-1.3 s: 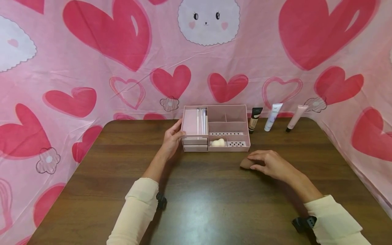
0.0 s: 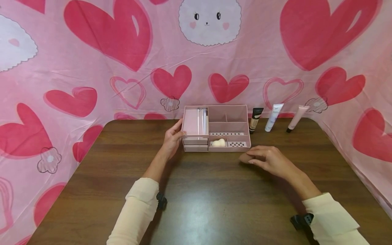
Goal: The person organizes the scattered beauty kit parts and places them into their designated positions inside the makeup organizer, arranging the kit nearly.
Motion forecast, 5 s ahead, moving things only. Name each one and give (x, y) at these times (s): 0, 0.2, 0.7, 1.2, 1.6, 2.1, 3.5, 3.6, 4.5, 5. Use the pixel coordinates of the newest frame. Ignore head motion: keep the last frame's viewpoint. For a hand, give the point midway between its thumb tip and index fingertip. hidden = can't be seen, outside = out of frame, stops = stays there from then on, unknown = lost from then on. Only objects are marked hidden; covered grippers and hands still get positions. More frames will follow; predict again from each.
brown makeup sponge: (246, 159) (245, 156) (241, 147) (236, 141) stops
right hand: (250, 159) (249, 156) (246, 148) (241, 142) (238, 141) (238, 141) (238, 143) (238, 143) (249, 137) (277, 122)

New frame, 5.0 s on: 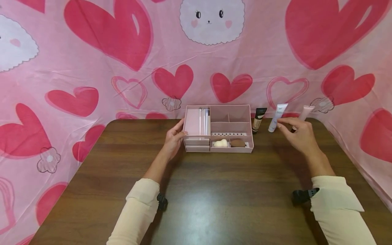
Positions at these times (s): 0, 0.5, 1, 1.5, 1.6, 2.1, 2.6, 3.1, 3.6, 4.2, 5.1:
pink cosmetic tube: (303, 116) (303, 116) (302, 118) (302, 119) (302, 119) (302, 119) (300, 118) (297, 118) (288, 115) (274, 115) (244, 112)
right hand: (281, 123) (310, 101) (311, 105) (313, 107) (314, 108) (313, 107) (311, 105) (306, 105) (298, 99) (281, 100) (246, 96)

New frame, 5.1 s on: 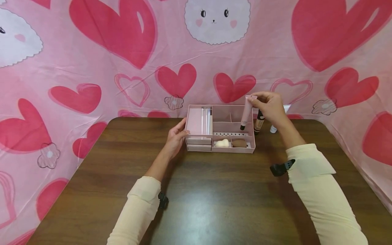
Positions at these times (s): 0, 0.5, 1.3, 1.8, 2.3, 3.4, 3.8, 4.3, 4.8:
pink cosmetic tube: (247, 112) (236, 109) (228, 107) (224, 113) stops
right hand: (249, 96) (238, 95) (229, 95) (224, 102) (222, 105) (223, 105) (229, 102) (247, 101) (287, 96)

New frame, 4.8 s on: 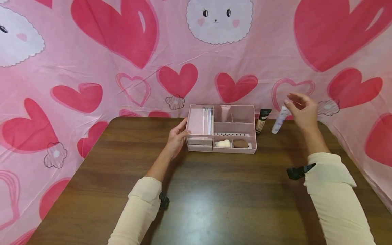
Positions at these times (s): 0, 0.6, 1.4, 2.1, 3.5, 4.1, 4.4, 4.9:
pale blue cosmetic tube: (281, 119) (281, 119) (283, 120) (284, 116) (256, 105) (241, 108) (238, 112) (237, 116)
right hand: (289, 96) (286, 105) (288, 106) (293, 102) (262, 88) (243, 94) (240, 99) (238, 105)

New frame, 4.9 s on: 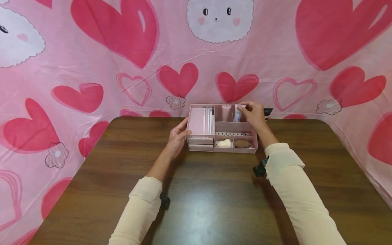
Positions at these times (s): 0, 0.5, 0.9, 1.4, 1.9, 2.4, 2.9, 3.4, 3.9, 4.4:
black and beige foundation tube: (267, 114) (267, 114) (267, 114) (267, 114) (267, 114) (266, 123) (266, 122) (265, 122) (267, 121) (267, 117)
right hand: (239, 105) (239, 105) (239, 102) (248, 96) (268, 97) (268, 108) (265, 111) (268, 111) (270, 109) (272, 102)

